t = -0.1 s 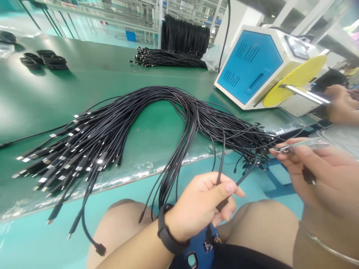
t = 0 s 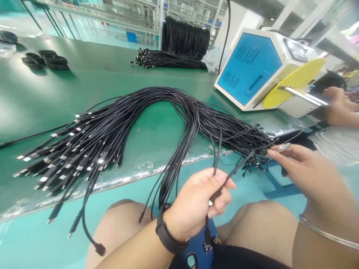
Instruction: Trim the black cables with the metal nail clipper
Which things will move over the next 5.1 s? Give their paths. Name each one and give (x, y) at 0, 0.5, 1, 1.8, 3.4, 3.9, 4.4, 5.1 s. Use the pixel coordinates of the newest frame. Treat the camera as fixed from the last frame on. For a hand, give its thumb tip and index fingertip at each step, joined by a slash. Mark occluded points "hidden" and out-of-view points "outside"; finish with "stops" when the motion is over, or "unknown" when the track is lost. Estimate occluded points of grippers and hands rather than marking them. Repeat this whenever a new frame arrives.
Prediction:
metal nail clipper: (280, 148) (267, 169) (276, 166) (253, 178) hidden hidden (260, 189) (262, 157)
black cable: (238, 166) (247, 179) (237, 152) (234, 154) (227, 160) (228, 160) (233, 160) hidden
black cable: (219, 149) (228, 161) (218, 158) (214, 158) (209, 164) (208, 164) (211, 164) (222, 159)
left hand: (228, 172)/(233, 189) (250, 193)/(249, 200) (248, 193)/(246, 197) (245, 191)/(246, 197) (254, 204)/(226, 198) (255, 200)/(225, 198) (257, 202)/(231, 195) (226, 178)/(231, 194)
right hand: (276, 150)/(277, 157) (261, 169)/(254, 167) (272, 171)/(262, 167) (246, 180)/(245, 174) unknown

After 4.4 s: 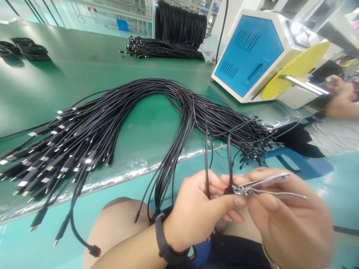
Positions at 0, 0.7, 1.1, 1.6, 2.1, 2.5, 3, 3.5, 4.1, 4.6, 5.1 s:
metal nail clipper: (258, 186) (259, 150) (229, 173) (264, 145) (260, 144) (257, 151) (254, 175) (257, 179) (252, 178) (253, 175) (252, 188)
black cable: (206, 161) (218, 153) (220, 155) (246, 173) (241, 129) (205, 124) (214, 129) (234, 130) (242, 132) (229, 133) (212, 134)
left hand: (255, 201)/(227, 192) (223, 174)/(227, 189) (235, 189)/(238, 198) (236, 206)/(241, 213) (219, 169)/(213, 169) (218, 173)/(215, 176) (220, 177)/(217, 182) (228, 182)/(227, 190) (229, 186)/(230, 195) (238, 192)/(224, 192) (241, 195)/(215, 192)
right hand: (260, 193)/(248, 183) (249, 155)/(250, 157) (229, 171)/(224, 171) (258, 143)/(253, 141) (262, 142)/(260, 137) (252, 156)/(253, 147) (246, 182)/(251, 167) (259, 183)/(256, 173) (253, 184)/(252, 171) (255, 177)/(251, 172) (249, 193)/(250, 182)

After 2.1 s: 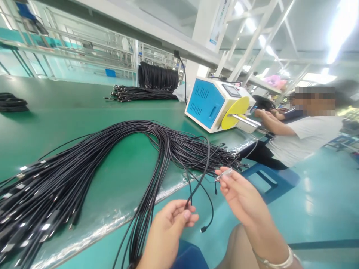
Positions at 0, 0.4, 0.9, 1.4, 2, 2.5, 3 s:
metal nail clipper: (224, 175) (218, 184) (215, 210) (214, 215) (212, 214) (215, 210) (212, 225)
black cable: (206, 163) (177, 163) (184, 167) (198, 168) (204, 168) (196, 170) (183, 172)
left hand: (193, 207)/(191, 206) (190, 212)/(191, 215) (192, 217)/(193, 223) (198, 222)/(199, 231) (199, 226)/(203, 236) (208, 231)/(199, 234) (212, 234)/(190, 236)
right hand: (223, 173)/(223, 168) (214, 190)/(215, 180) (210, 219)/(212, 203) (216, 219)/(214, 208) (212, 221)/(212, 207) (216, 212)/(215, 206) (211, 232)/(210, 219)

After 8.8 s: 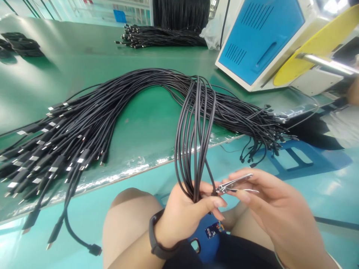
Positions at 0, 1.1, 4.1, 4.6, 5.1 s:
metal nail clipper: (232, 185) (277, 151) (237, 187) (233, 186) (237, 173)
small bunch of black cables: (194, 134) (176, 125) hidden hidden (191, 140)
left hand: (224, 200)/(222, 205) (182, 165)/(195, 181) unknown
right hand: (232, 188)/(229, 181) (267, 152)/(269, 152) (244, 200)/(232, 191) (237, 197)/(229, 184) (239, 174)/(234, 170)

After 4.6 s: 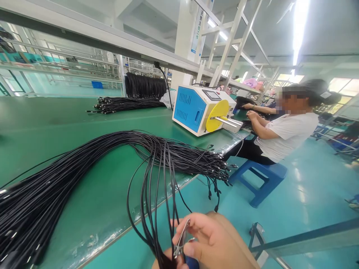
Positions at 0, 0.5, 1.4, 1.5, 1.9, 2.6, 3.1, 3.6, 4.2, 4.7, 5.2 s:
metal nail clipper: (181, 241) (188, 223) (183, 211) (185, 218) (185, 245) (186, 246) (181, 260) (178, 261) (181, 253) (184, 260) (184, 262)
right hand: (182, 254)/(178, 240) (189, 223)/(186, 220) (187, 212)/(182, 208) (188, 223)/(184, 212) (188, 248)/(184, 244) (187, 243)/(185, 243) outside/(180, 255) (186, 268)/(177, 255) (189, 262)/(183, 250) (186, 265)/(182, 256) (185, 260)/(183, 259)

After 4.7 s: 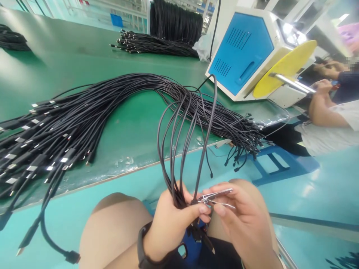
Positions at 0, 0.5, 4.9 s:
metal nail clipper: (213, 197) (213, 199) (224, 169)
small bunch of black cables: (179, 142) (181, 142) (179, 133)
left hand: (209, 205)/(188, 202) (209, 207)/(189, 202) (208, 181)/(204, 186)
right hand: (215, 202)/(212, 194) (214, 198)/(212, 196) (232, 174)/(215, 164)

